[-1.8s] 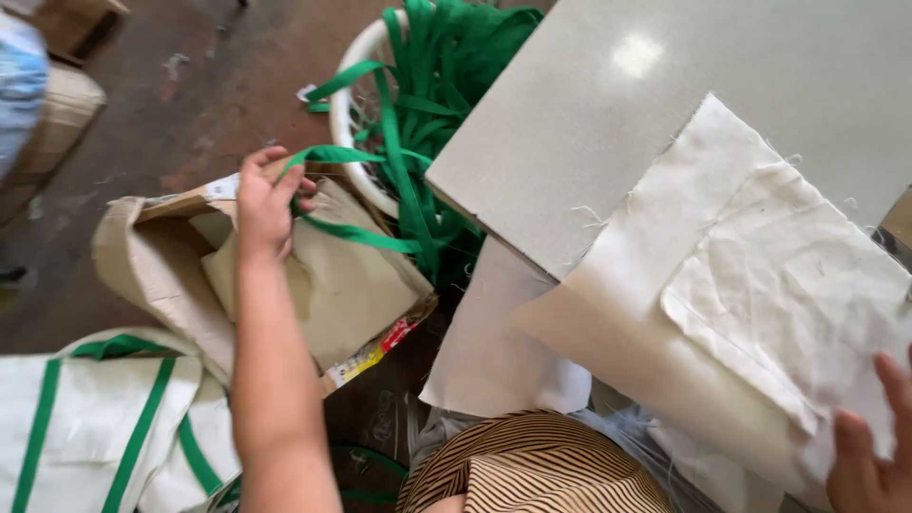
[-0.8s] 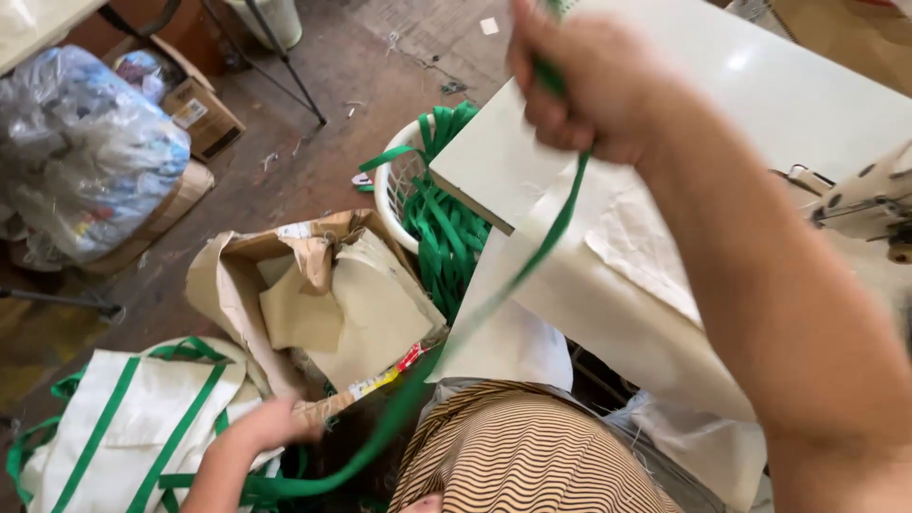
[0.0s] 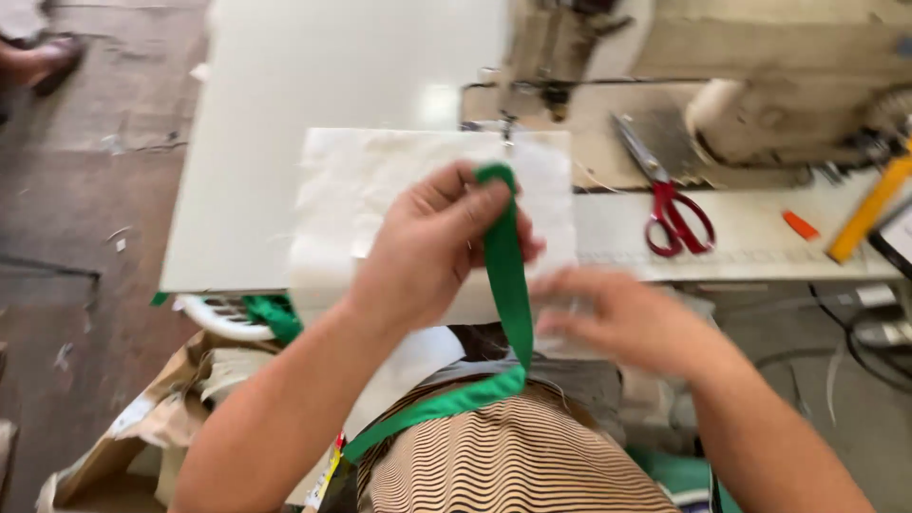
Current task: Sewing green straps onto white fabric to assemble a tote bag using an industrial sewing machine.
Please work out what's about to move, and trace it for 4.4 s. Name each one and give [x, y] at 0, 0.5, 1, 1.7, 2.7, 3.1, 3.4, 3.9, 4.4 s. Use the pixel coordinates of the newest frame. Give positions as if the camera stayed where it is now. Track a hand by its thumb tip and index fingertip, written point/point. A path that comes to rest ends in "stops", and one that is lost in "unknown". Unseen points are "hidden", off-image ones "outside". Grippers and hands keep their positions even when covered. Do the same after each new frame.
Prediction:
green strap: [520, 363] [474, 352] [468, 347] [463, 356] [537, 364] [484, 290] [489, 270] [491, 260] [484, 256]
red-handled scissors: [661, 188] [677, 213] [652, 386] [655, 383] [675, 147] stops
white fabric panel with pocket: [399, 214] [399, 214] [399, 214] [399, 214] [399, 214] [399, 214] [435, 221] [430, 242] [418, 248]
left hand: [496, 193]/[497, 194] [607, 255]/[603, 262] [617, 278]/[610, 292] [621, 295]/[612, 305] [461, 108]/[468, 102] [462, 141]/[484, 129] [465, 140]/[473, 138] [494, 146]/[492, 143] [491, 160]/[488, 160]
right hand: [556, 299]/[542, 298] [684, 259]/[695, 268] [648, 447]/[654, 445] [641, 430]/[662, 435] [506, 284]/[501, 251] [500, 265]/[483, 259] [503, 244]/[498, 233] [506, 224]/[502, 220] [496, 236]/[495, 229]

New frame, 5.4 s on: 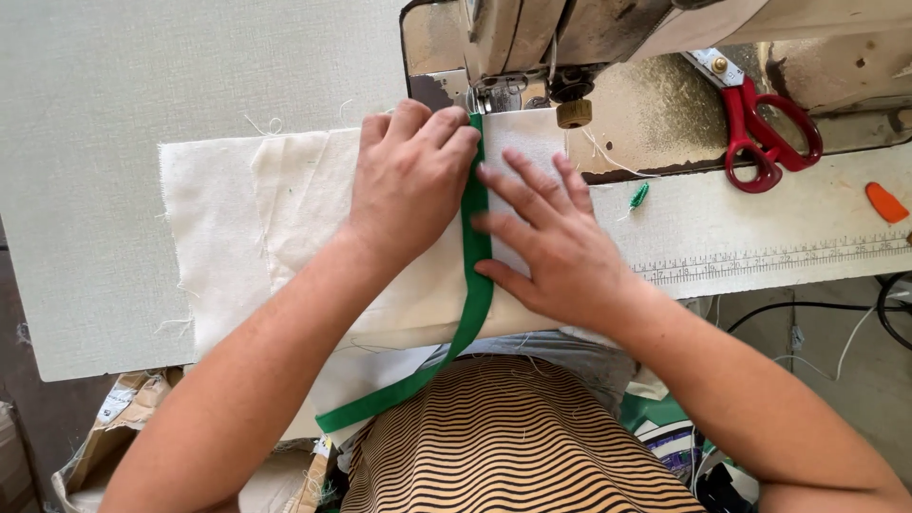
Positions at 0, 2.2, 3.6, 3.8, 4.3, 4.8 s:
green strap: [477, 296] [466, 299] [532, 398] [515, 407] [492, 380] [487, 336]
white fabric panel with pocket: [370, 235] [368, 235] [375, 281] [375, 281] [369, 251] [368, 245]
left hand: [460, 144]/[464, 143] [479, 190]/[471, 135] [543, 485]/[530, 457] [452, 312]/[437, 286] [488, 259]/[472, 202] [492, 276]/[471, 189]
right hand: [477, 263]/[485, 228] outside [518, 368]/[516, 350] [507, 378]/[499, 354] [496, 371]/[480, 351] [490, 350]/[494, 304]

